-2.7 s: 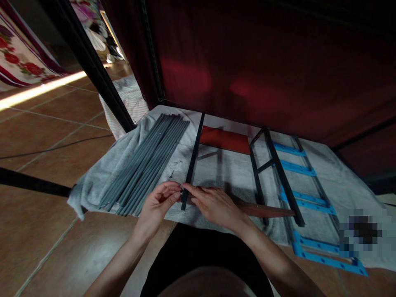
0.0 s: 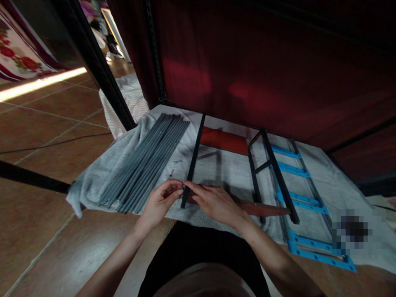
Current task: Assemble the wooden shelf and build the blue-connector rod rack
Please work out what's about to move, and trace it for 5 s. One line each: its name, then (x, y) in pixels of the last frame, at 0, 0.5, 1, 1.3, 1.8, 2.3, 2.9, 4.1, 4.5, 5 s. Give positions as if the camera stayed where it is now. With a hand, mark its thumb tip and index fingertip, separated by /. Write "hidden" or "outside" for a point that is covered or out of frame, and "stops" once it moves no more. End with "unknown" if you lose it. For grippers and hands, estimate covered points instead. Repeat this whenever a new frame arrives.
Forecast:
left hand: (184, 191)/(184, 188) (183, 192)/(184, 191) (182, 191)/(183, 192) (182, 191)/(184, 190) (179, 199)/(184, 199) (179, 200)/(183, 200) stops

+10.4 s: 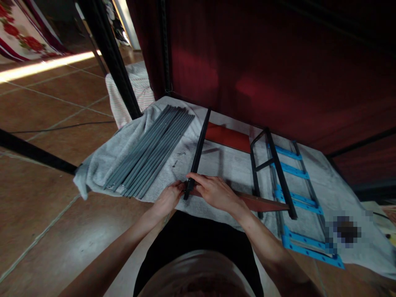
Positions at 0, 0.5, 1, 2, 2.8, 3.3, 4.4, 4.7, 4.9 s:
left hand: (182, 191)/(187, 192) (183, 191)/(188, 191) (183, 191)/(188, 191) (183, 190)/(186, 193) (183, 191)/(187, 192) (184, 191)/(188, 193) (189, 180)/(189, 183) (173, 172)/(174, 171) (167, 168)/(169, 169)

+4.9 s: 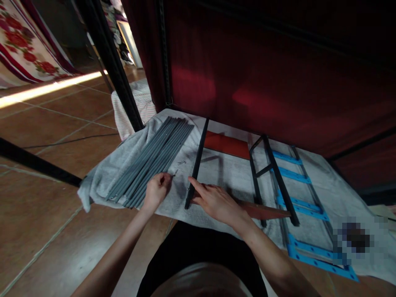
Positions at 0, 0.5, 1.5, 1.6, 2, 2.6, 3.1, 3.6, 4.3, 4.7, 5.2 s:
reddish-brown wooden shelf board: (240, 209) (242, 206) (242, 206) (242, 206) (237, 202) (242, 203) (245, 202) (240, 202) (229, 200) stops
small metal screw: (175, 173) (200, 188) (298, 244) (312, 245) (328, 227) (321, 220) hidden hidden hidden (316, 214) (310, 210)
left hand: (169, 178)/(170, 178) (177, 175)/(175, 174) (269, 241)/(265, 244) (281, 246)/(276, 243) (288, 218)/(295, 203) (288, 220)/(290, 204) (289, 218)/(283, 198) (286, 210)/(281, 209) (277, 207)/(276, 206) (277, 208)/(275, 207) (277, 213)/(283, 199)
right hand: (195, 200)/(189, 179) (218, 206)/(212, 185) (275, 242)/(259, 229) (292, 243)/(274, 232) (315, 229)/(307, 223) (301, 217)/(293, 212) (299, 215)/(289, 208) (302, 214)/(295, 205) (298, 212)/(291, 210) (297, 210)/(291, 210) (293, 205)/(289, 211)

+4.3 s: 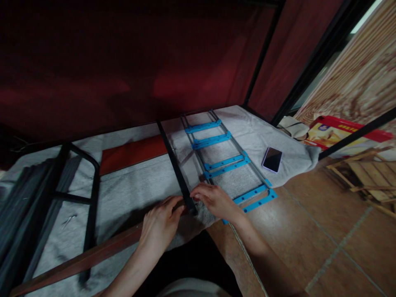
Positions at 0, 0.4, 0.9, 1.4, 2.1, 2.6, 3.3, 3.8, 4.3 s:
left hand: (179, 204)/(184, 199) (180, 205)/(184, 201) (184, 209)/(187, 188) (192, 210)/(189, 188) stops

